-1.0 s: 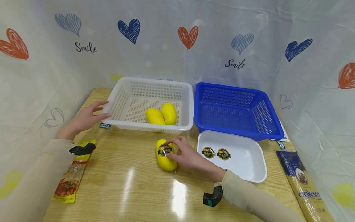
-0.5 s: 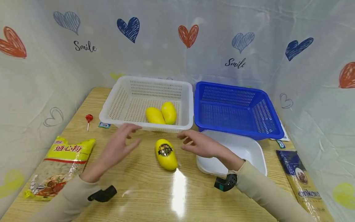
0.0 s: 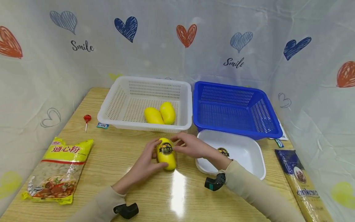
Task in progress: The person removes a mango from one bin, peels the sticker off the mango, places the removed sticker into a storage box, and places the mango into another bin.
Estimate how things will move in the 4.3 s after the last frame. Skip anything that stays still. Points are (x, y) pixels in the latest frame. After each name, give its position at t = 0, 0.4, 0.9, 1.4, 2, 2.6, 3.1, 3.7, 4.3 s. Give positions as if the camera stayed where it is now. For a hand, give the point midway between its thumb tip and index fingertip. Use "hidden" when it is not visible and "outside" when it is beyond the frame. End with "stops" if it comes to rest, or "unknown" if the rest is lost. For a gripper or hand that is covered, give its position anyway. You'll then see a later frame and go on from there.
round black and gold sticker: (166, 149) (166, 148) (164, 150) (165, 150) (164, 151) (163, 151) (178, 139) (234, 145) (236, 150)
right hand: (171, 144) (168, 145) (167, 144) (168, 145) (166, 150) (164, 151) (176, 140) (231, 147) (233, 151)

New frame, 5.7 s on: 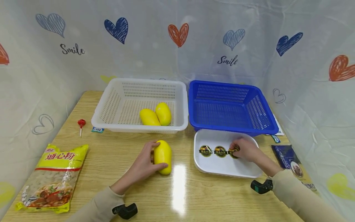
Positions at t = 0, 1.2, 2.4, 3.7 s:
yellow mango: (163, 157) (166, 157) (164, 161) (164, 111)
left hand: (162, 154) (165, 153) (104, 112) (98, 113)
right hand: (232, 153) (210, 146) (159, 161) (158, 105)

